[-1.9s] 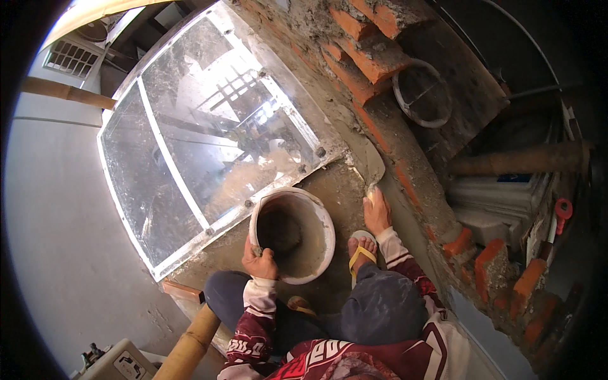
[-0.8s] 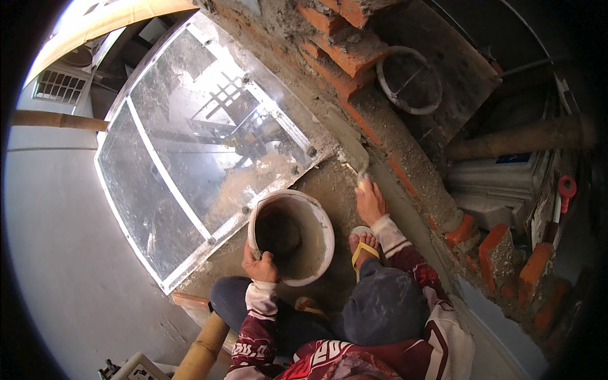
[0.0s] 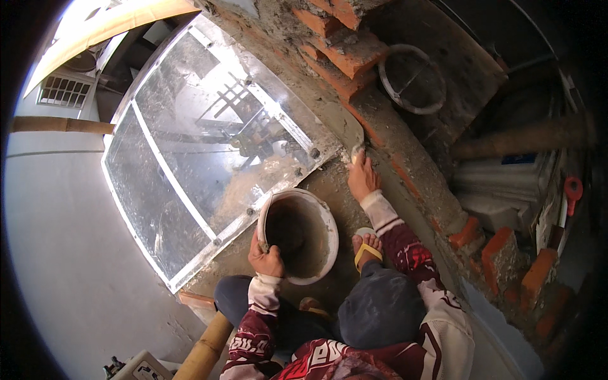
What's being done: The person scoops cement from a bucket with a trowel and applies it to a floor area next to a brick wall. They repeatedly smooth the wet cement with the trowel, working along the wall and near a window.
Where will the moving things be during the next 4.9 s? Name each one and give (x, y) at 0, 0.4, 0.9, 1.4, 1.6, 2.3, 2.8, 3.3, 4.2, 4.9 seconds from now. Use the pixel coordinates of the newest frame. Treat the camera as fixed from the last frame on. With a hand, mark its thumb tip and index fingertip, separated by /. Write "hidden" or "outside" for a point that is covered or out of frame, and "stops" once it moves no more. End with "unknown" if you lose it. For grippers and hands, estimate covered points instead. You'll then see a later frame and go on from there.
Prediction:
wooden-handled trowel: (356, 140) (356, 147) (384, 180) (370, 172) (381, 177) (384, 181) (364, 175) (390, 198) (393, 228) (421, 277)
left hand: (273, 247)/(265, 224) (277, 247)/(267, 223) (275, 244)/(263, 222) (277, 245)/(267, 220) (277, 245)/(267, 221) (274, 245)/(266, 223) (272, 243)/(265, 221) (267, 244)/(264, 226) (260, 240)/(260, 225) (262, 230)/(262, 220)
right hand: (351, 165)/(364, 150) (353, 169)/(363, 156) (376, 205)/(387, 191) (366, 197)/(376, 183) (374, 204)/(385, 190) (381, 208)/(391, 196) (361, 201)/(370, 187) (385, 223)/(396, 210) (388, 253)/(400, 243) (414, 287)/(418, 286)

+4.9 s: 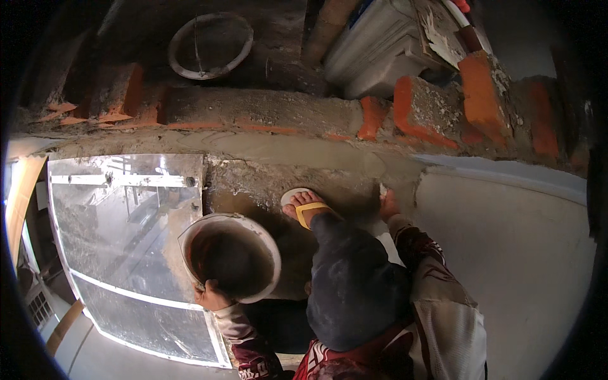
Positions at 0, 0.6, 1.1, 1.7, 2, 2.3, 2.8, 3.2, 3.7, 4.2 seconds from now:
orange and white cement bucket: (231, 257) (234, 261) (195, 263) (199, 275) (185, 306) (177, 315) (181, 332) (161, 307) (164, 283) (167, 298)
wooden-handled trowel: (380, 181) (305, 172) (181, 235) (222, 290) (170, 261) (197, 294) (204, 285) (165, 291) (197, 274) (177, 250)
left hand: (210, 281)/(204, 273) (224, 282)/(198, 274) (196, 293)/(166, 284) (198, 298)/(175, 287) (191, 322)/(163, 315) (184, 335)/(154, 328) (197, 349)/(170, 344) (180, 331)/(162, 324) (180, 312)/(169, 306) (184, 317)/(168, 310)
right hand: (381, 195)/(385, 190) (338, 194)/(332, 175) (207, 245)/(197, 232) (241, 282)/(224, 274) (197, 266)/(189, 255) (224, 286)/(212, 272) (219, 291)/(216, 275) (189, 275)/(170, 277) (201, 266)/(209, 260) (190, 248)/(180, 241)

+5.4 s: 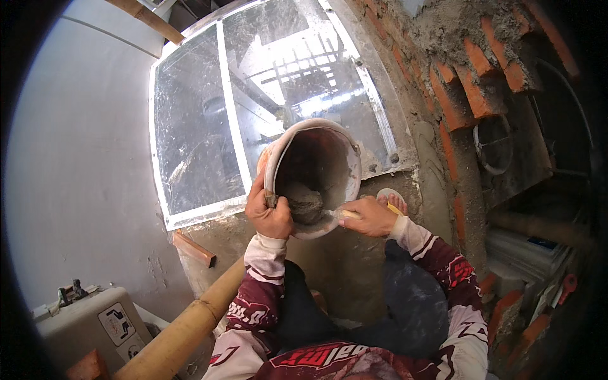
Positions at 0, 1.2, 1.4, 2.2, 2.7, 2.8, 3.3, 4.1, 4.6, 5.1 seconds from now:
orange and white cement bucket: (311, 177) (299, 181) (294, 183) (291, 184) (290, 187) (288, 187) (291, 185) stops
wooden-handled trowel: (318, 210) (427, 136) (431, 148) (419, 141) (416, 115) (416, 113) (419, 142) (430, 151) (423, 119) (413, 109)
left hand: (282, 197)/(278, 174) (262, 201)/(254, 177) (257, 203)/(249, 180) (255, 205)/(247, 180) (254, 207)/(246, 183) (253, 208)/(244, 185) (254, 206)/(245, 182) stops
right hand: (343, 221)/(344, 217) (436, 137)/(423, 140) (440, 158)/(429, 161) (414, 163)/(422, 150) (408, 133)/(417, 126) (409, 133)/(418, 126) (412, 167)/(423, 154) (424, 172)/(432, 162) (421, 142)/(428, 133) (413, 124)/(413, 124)

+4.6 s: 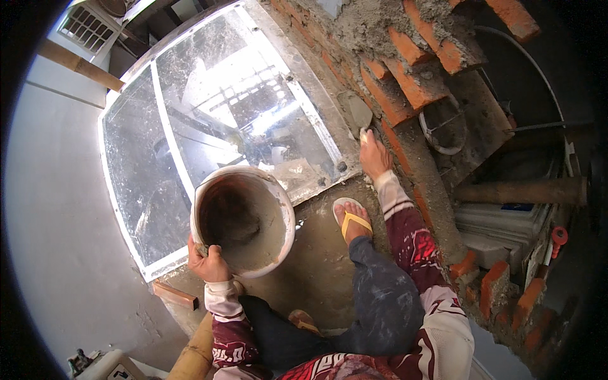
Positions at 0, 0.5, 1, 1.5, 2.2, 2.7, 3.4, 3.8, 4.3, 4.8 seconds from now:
orange and white cement bucket: (243, 221) (242, 220) (242, 222) (241, 223) (244, 222) (242, 222) (253, 217) (248, 216) (250, 214) (255, 213)
wooden-handled trowel: (362, 121) (350, 112) (360, 133) (382, 169) (373, 146) (389, 184) (353, 116) (372, 159) (395, 205) (377, 169)
left hand: (212, 249)/(200, 228) (213, 248)/(200, 227) (212, 249)/(199, 227) (211, 249)/(199, 228) (213, 247)/(202, 226) (211, 248)/(199, 226) (219, 241)/(208, 219) (215, 242)/(205, 221) (217, 239)/(208, 218) (220, 235)/(213, 217)
right hand: (363, 145)/(370, 133) (352, 129)/(353, 127) (365, 149)/(369, 145) (386, 192)/(393, 177) (383, 162)/(386, 161) (399, 201)/(403, 191) (356, 131)/(362, 123) (378, 178)/(384, 169) (395, 230)/(404, 216) (374, 195)/(384, 180)

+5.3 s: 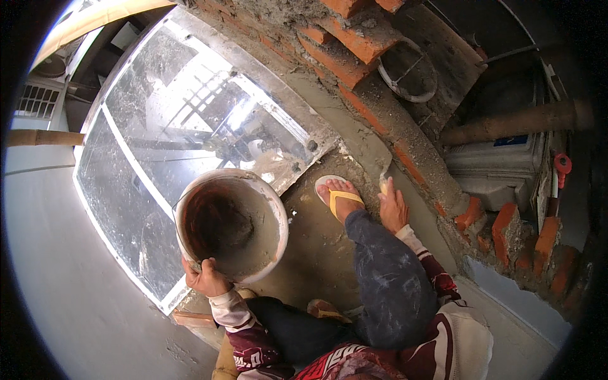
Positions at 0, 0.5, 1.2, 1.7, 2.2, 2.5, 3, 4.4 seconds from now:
orange and white cement bucket: (232, 226) (235, 225) (232, 228) (221, 220) (219, 208) (217, 209) (228, 227) (213, 217)
wooden-handled trowel: (382, 164) (367, 155) (339, 120) (291, 148) (255, 213) (246, 213) (264, 225) (269, 180)
left hand: (206, 259)/(194, 246) (210, 257)/(196, 243) (210, 264)/(192, 246) (203, 250)/(188, 236) (216, 239)/(215, 229) (216, 241)/(212, 228) (222, 256)/(219, 246) (215, 251)/(213, 240)
right hand: (380, 195)/(389, 176) (369, 181)/(377, 161) (343, 148)/(352, 129) (318, 192)/(311, 165) (278, 216)/(269, 201) (268, 213)/(252, 196) (275, 228)/(279, 225) (283, 198)/(275, 186)

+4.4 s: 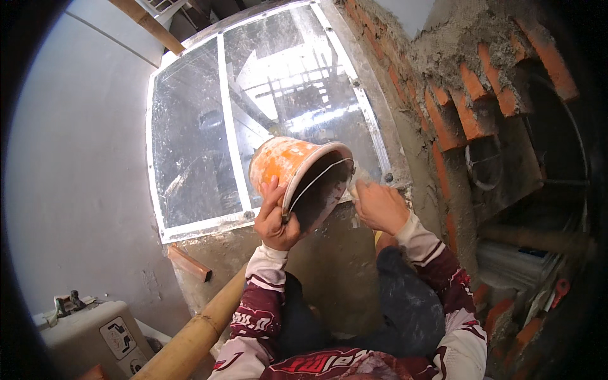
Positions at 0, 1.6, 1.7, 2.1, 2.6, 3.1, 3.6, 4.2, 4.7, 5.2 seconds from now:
orange and white cement bucket: (301, 182) (297, 183) (299, 183) (310, 185) (301, 181) (306, 186) (300, 186) (308, 194) (297, 190) (287, 194)
wooden-handled trowel: (355, 182) (349, 186) (349, 194) (324, 210) (343, 196) (317, 219) (327, 193) (333, 215) (324, 207) (374, 132)
left hand: (283, 211)/(290, 200) (280, 210)/(284, 206) (284, 210)/(288, 206) (280, 210)/(284, 200) (286, 210)/(292, 201) (281, 205)/(281, 199) (276, 208)/(276, 196) (290, 213)/(292, 202) (266, 211)/(262, 195) (254, 218)/(246, 197)
right hand: (359, 202)/(356, 190) (359, 206)/(365, 199) (357, 208)/(362, 201) (349, 223)/(347, 215) (354, 211)/(358, 200) (344, 231)/(344, 227) (357, 215)/(355, 198) (344, 226)/(350, 218) (357, 224)/(361, 227) (395, 154)/(388, 155)

